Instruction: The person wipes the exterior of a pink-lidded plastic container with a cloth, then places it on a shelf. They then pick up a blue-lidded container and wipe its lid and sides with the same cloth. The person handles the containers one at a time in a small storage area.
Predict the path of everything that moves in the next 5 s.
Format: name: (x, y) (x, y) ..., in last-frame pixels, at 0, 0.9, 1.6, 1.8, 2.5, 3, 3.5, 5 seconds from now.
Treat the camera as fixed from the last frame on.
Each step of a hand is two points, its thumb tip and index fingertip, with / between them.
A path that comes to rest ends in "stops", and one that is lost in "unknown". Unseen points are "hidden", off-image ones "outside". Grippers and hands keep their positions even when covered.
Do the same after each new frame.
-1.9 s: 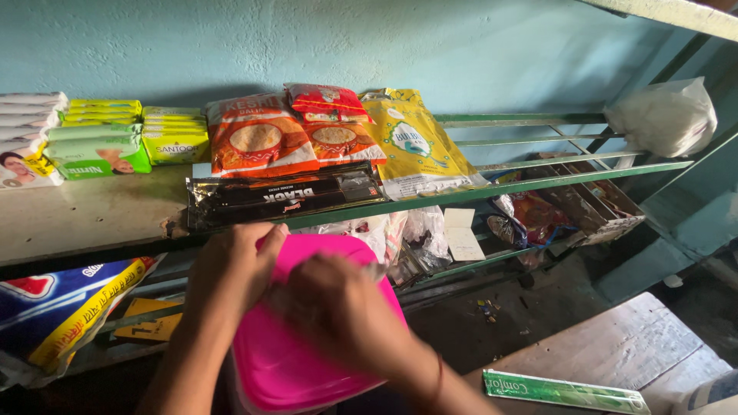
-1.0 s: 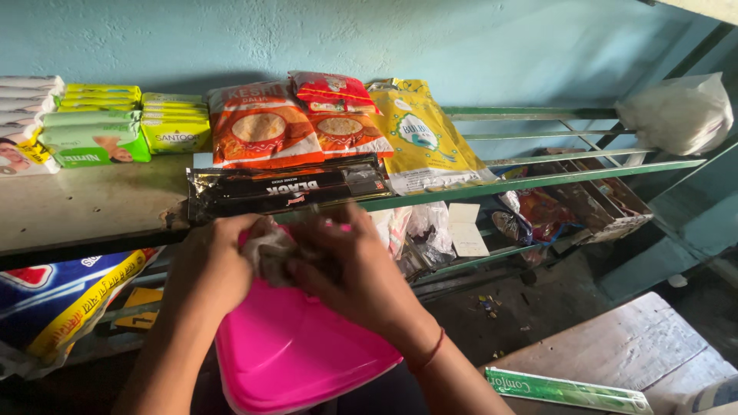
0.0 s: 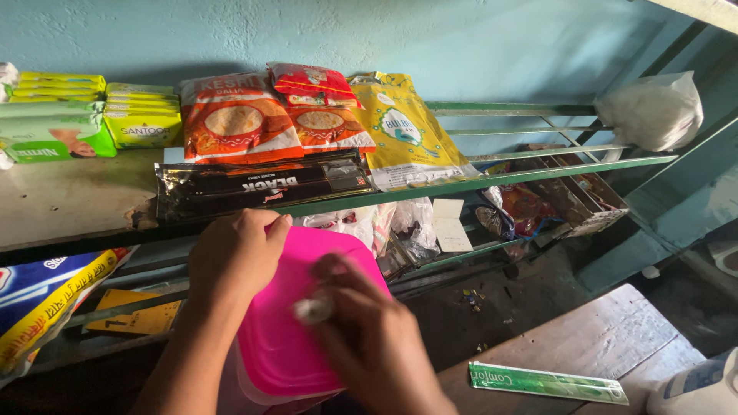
pink-lidded clear plastic container: (302, 323) (304, 328) (320, 325) (335, 324) (317, 311) (311, 323) (291, 326) (305, 301)
beige wiping cloth: (316, 307) (297, 258) (323, 250) (368, 242) (362, 237) (332, 301) (255, 279) hidden
left hand: (289, 218)/(275, 238) (288, 218)/(274, 236) (297, 218)/(286, 235) (308, 222)/(295, 237) (293, 215)/(281, 233) (294, 215)/(279, 232) (268, 214)/(258, 231) (294, 265)/(300, 252)
right hand: (324, 317)/(318, 288) (310, 275)/(300, 243) (332, 267)/(327, 237) (360, 252)/(354, 239) (361, 250)/(351, 231) (353, 331)/(334, 303) (279, 323)/(265, 292) (416, 287)/(413, 276)

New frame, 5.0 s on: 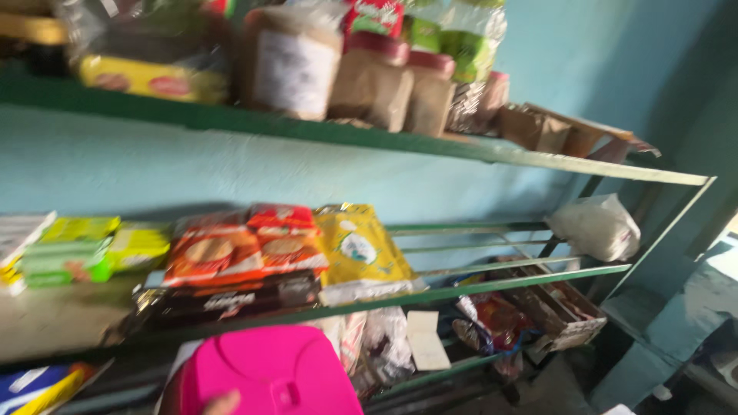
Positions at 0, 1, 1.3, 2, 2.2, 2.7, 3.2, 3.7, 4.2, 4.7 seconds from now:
pink-lidded clear plastic container: (265, 378) (461, 234) (476, 200) (489, 136) (476, 190) stops
beige wiping cloth: hidden (493, 248) (490, 237) (573, 228) (634, 258) outside outside outside outside (340, 379)
large blue-lidded plastic container: outside outside outside outside outside outside outside (442, 360) (379, 371) (312, 405)
left hand: (257, 341)/(268, 329) (457, 204)/(428, 186) (470, 219)/(422, 174) (500, 184)/(472, 122) (549, 195)/(607, 142) (675, 328)/outside (641, 376)/(663, 323) (527, 249)/(543, 241) (275, 393)/(300, 361) (230, 406)/(249, 343)
right hand: (376, 368)/(375, 357) (466, 260)/(478, 242) (472, 242)/(483, 231) (584, 232)/(578, 206) (661, 263)/(648, 222) outside outside outside/(657, 297) outside (363, 358)/(359, 319)

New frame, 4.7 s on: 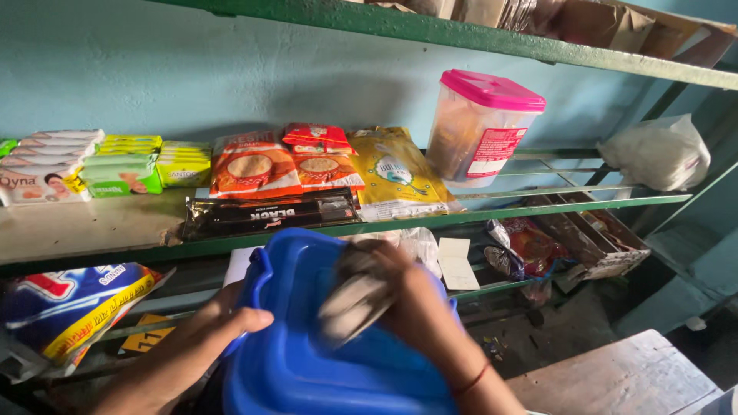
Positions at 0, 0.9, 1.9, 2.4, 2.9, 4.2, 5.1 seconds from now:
beige wiping cloth: (355, 297) (275, 215) (401, 312) (393, 302) (356, 310) (375, 321) (413, 316)
left hand: (265, 313)/(280, 272) (279, 240)/(278, 246) (274, 237)/(271, 252) (268, 233)/(264, 248) (282, 235)/(272, 252) (277, 236)/(270, 257) (294, 232)/(280, 250)
right hand: (375, 281)/(371, 250) (293, 232)/(293, 202) (371, 259)/(379, 272) (366, 255)/(374, 271) (321, 250)/(324, 248) (347, 260)/(349, 261) (395, 263)/(393, 274)

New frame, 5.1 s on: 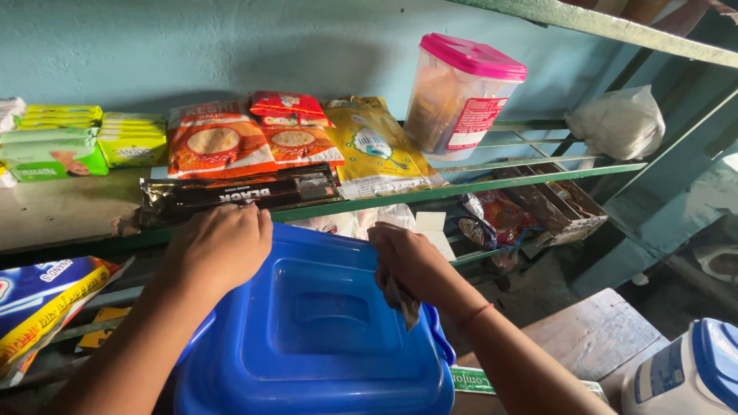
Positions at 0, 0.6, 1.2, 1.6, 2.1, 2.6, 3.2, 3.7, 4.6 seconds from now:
beige wiping cloth: (398, 295) (435, 330) (403, 265) (383, 295) (361, 229) (353, 299) (328, 264) (326, 249) (310, 235)
large blue-lidded plastic container: (321, 323) (304, 312) (297, 312) (299, 317) (293, 313) (294, 313) (269, 290) (260, 283) (266, 298)
left hand: (264, 213)/(248, 233) (362, 225)/(345, 235) (355, 221)/(339, 228) (352, 224)/(343, 234) (340, 229)/(333, 234) (333, 227)/(297, 242) (292, 232)/(258, 226) (318, 273)/(277, 224) (289, 287)/(281, 253)
right hand: (377, 241)/(374, 253) (402, 269)/(405, 244) (364, 289)/(360, 262) (365, 240)/(364, 212) (366, 244)/(368, 230) (365, 321)/(359, 277) (348, 277)/(336, 249) (341, 278)/(334, 240) (323, 254)/(313, 233)

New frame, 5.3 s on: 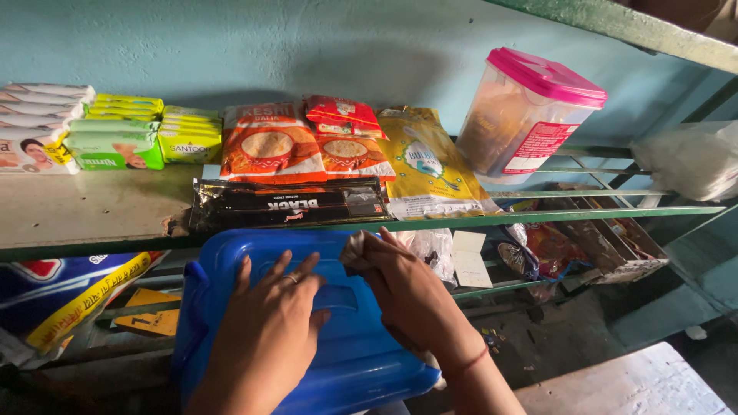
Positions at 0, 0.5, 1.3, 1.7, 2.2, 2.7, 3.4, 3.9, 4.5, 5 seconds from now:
beige wiping cloth: (357, 252) (386, 299) (335, 321) (408, 300) (292, 325) (263, 390) (252, 391) (320, 366) (353, 351) (354, 343)
left hand: (321, 314)/(319, 278) (333, 309)/(288, 237) (302, 275)/(293, 254) (294, 290)/(305, 279) (275, 297)/(303, 278) (284, 283)/(299, 280) (279, 285)/(300, 278) (280, 285)/(302, 278) (284, 284)/(303, 278) (276, 284)/(297, 281)
right hand: (365, 271)/(353, 262) (405, 331)/(389, 297) (314, 342)/(319, 342) (405, 321)/(408, 307) (304, 360)/(307, 347) (311, 408)/(301, 393) (288, 414)/(280, 389) (353, 386)/(345, 365) (372, 379)/(362, 351) (376, 371)/(365, 349)

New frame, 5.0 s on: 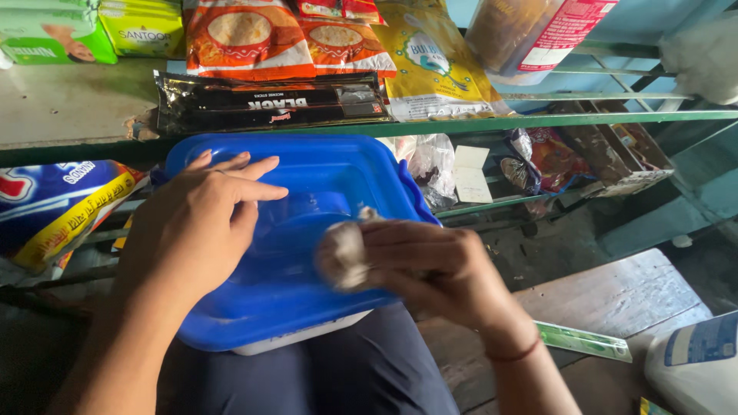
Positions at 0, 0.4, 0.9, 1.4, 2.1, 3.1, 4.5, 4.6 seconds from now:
beige wiping cloth: (344, 255) (232, 303) (449, 238) (377, 149) (438, 236) (389, 210) (361, 227) (397, 197)
left hand: (252, 196)/(276, 192) (252, 203)/(281, 192) (268, 210)/(276, 189) (334, 215)/(314, 150) (325, 223)/(289, 182) (269, 202)/(185, 131) (231, 176)/(239, 126) (228, 176)/(245, 125)
right hand: (369, 283)/(357, 261) (261, 333)/(255, 311) (470, 254)/(466, 231) (389, 165)/(384, 146) (394, 164)/(391, 156) (351, 182)/(332, 178) (361, 235)/(341, 232) (328, 246)/(305, 242)

